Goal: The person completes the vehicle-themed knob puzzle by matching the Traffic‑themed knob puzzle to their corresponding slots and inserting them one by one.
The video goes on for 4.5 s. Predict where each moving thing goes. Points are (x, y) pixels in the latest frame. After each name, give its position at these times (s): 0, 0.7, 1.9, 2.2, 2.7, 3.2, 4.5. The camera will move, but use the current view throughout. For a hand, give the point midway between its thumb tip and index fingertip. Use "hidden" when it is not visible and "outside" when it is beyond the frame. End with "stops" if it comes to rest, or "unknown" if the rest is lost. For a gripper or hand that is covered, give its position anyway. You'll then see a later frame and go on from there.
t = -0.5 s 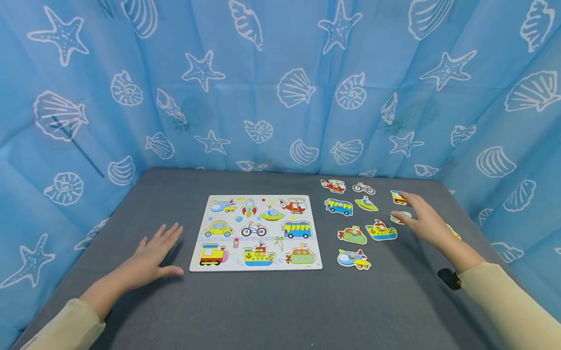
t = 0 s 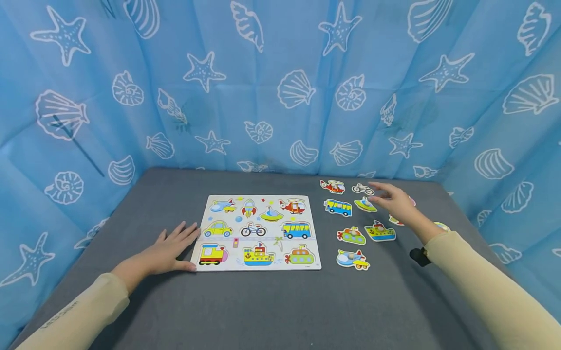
right hand: (374, 190) (352, 185) (339, 183) stops

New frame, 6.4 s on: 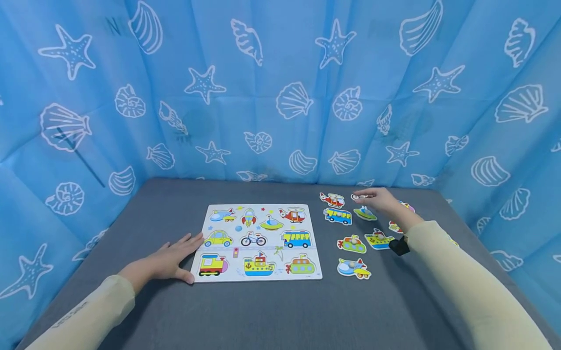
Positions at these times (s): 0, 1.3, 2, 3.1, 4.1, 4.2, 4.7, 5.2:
blue and yellow airplane puzzle piece: (354, 268) (354, 268) (353, 271) (333, 249) (291, 232) (288, 230) (272, 225) (262, 222)
right hand: (360, 197) (363, 256) (354, 268) (333, 247) (291, 228) (289, 227) (273, 222) (265, 219)

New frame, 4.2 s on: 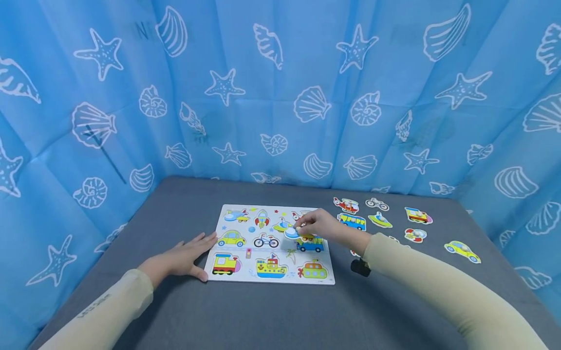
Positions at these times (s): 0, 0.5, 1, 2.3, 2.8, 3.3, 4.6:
blue and yellow airplane puzzle piece: (300, 233) (284, 227) (274, 224) (253, 216) (244, 216) (238, 216) (236, 216)
right hand: (301, 230) (286, 225) (277, 220) (256, 214) (248, 212) (242, 211) (249, 208)

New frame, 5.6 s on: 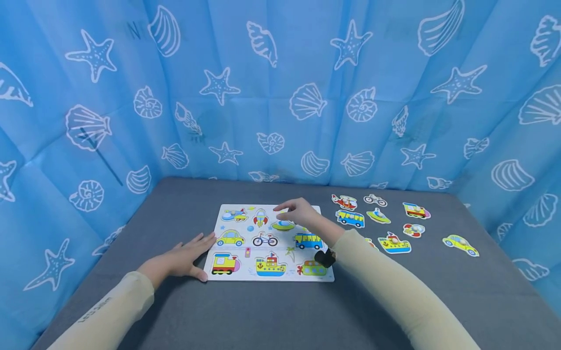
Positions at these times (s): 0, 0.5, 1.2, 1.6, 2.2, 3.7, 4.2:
right hand: (281, 213) (303, 216) (323, 218) (338, 219) (359, 222) (412, 225) (422, 225)

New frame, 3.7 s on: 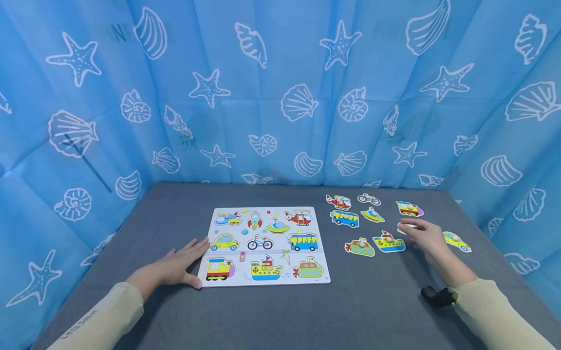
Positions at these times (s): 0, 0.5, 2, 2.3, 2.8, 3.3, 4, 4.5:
red and white rocket puzzle piece: (405, 227) (405, 227) (404, 227) (398, 224) (383, 222) (371, 221) (353, 221) (339, 220)
right hand: (406, 223) (415, 223) (411, 228) (404, 224) (389, 221) (375, 220) (359, 219) (345, 218)

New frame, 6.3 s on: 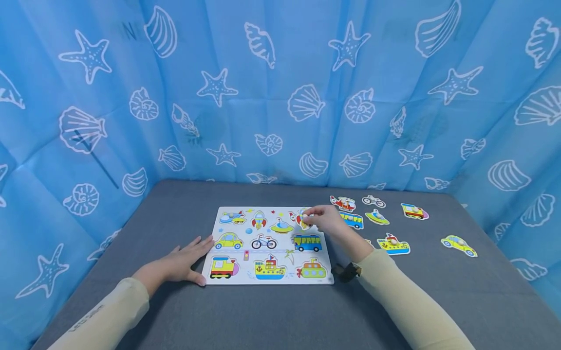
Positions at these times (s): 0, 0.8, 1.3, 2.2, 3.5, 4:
red and white rocket puzzle piece: (304, 219) (286, 220) (274, 221) (259, 221) stops
right hand: (309, 217) (289, 218) (278, 219) (264, 218) (277, 213) (300, 214)

